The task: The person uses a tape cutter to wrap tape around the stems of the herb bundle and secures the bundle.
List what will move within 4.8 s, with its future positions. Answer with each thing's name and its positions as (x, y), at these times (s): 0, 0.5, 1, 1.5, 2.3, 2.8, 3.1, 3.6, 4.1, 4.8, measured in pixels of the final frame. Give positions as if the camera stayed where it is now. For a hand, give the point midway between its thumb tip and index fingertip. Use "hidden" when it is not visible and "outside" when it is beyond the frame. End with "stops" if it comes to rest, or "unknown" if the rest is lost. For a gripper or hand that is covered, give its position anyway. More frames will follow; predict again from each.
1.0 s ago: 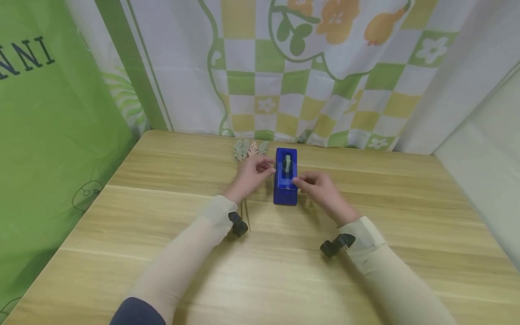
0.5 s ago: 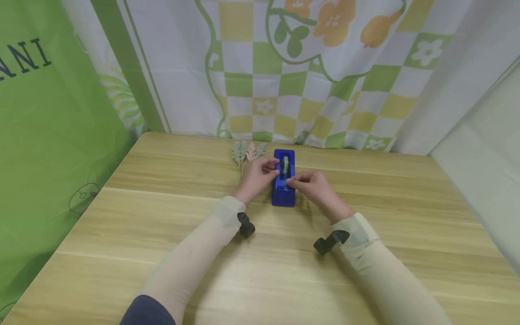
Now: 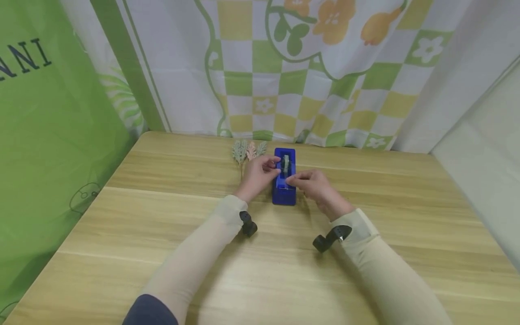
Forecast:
strip of clear tape: (286, 180) (287, 178) (288, 173) (287, 175) (288, 179) (288, 181) (288, 182) (289, 185) (288, 189) (289, 194)
right hand: (289, 181) (290, 179) (293, 174) (292, 177) (291, 188) (292, 193) (292, 195) (294, 200) (292, 204) (292, 210)

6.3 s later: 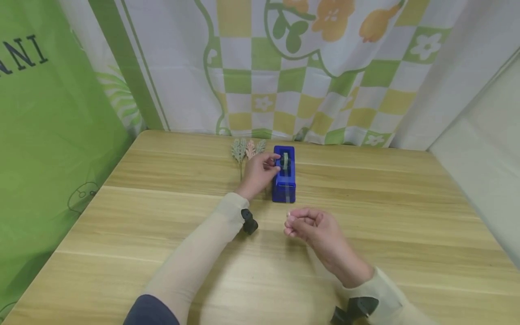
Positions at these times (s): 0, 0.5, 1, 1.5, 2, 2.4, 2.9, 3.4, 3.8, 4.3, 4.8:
bundle of green and pink herb sprigs: (244, 161) (244, 161) (244, 161) (244, 161) (244, 161) (244, 161) (244, 173) (242, 172) (240, 166) (239, 158) (235, 155)
strip of clear tape: (288, 198) (288, 202) (288, 208) (289, 211) stops
left hand: (283, 163) (283, 163) (283, 163) (284, 163) (283, 162) (257, 164) (246, 184) (243, 180) (242, 170) (240, 165) (236, 163)
right hand: (292, 219) (293, 227) (292, 237) (293, 244) stops

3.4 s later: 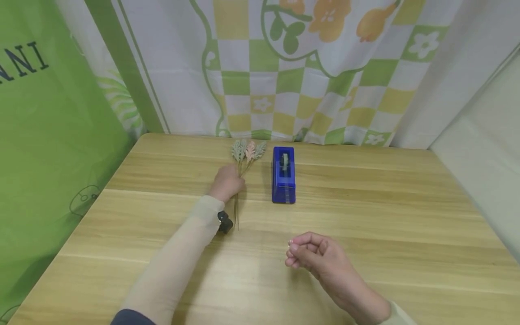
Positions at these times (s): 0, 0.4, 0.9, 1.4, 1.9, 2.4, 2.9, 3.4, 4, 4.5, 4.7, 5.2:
bundle of green and pink herb sprigs: (241, 173) (239, 168) (237, 159) (234, 157) (232, 162) (224, 176) (220, 200) (232, 213) (260, 217) (274, 221) (280, 222) (292, 225)
left hand: (243, 181) (241, 172) (240, 166) (236, 164) (229, 169) (212, 186) (205, 208) (218, 217) (246, 220) (261, 223) (265, 224) (276, 227)

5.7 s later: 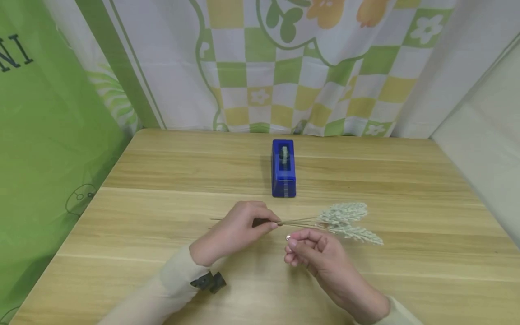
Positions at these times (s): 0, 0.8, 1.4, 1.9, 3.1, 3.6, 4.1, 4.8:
right hand: (291, 242) (292, 240) (291, 236) (290, 235) (290, 234) (283, 255) (287, 260) (292, 225)

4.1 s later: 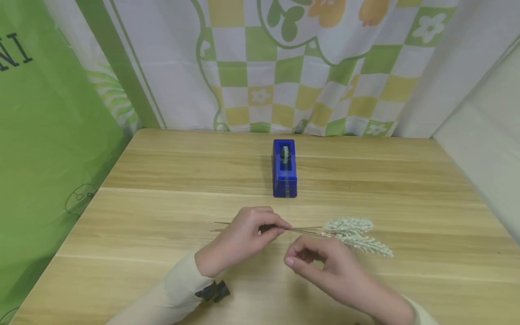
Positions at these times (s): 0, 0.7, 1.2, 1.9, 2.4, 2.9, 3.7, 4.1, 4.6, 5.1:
right hand: (289, 261) (293, 225) (293, 228) (295, 225) (294, 227) (298, 227) (301, 232) (304, 232) stops

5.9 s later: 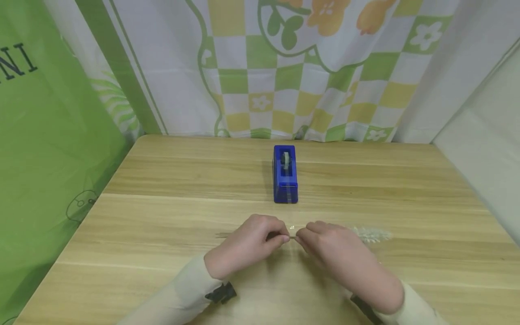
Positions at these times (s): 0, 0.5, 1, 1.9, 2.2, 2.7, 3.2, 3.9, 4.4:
bundle of green and pink herb sprigs: (301, 238) (301, 238) (300, 238) (300, 235) (301, 234) (301, 233) (300, 232) stops
right hand: (303, 241) (299, 238) (299, 238) (299, 236) (301, 236) (303, 235) (306, 233) (301, 229) (302, 229)

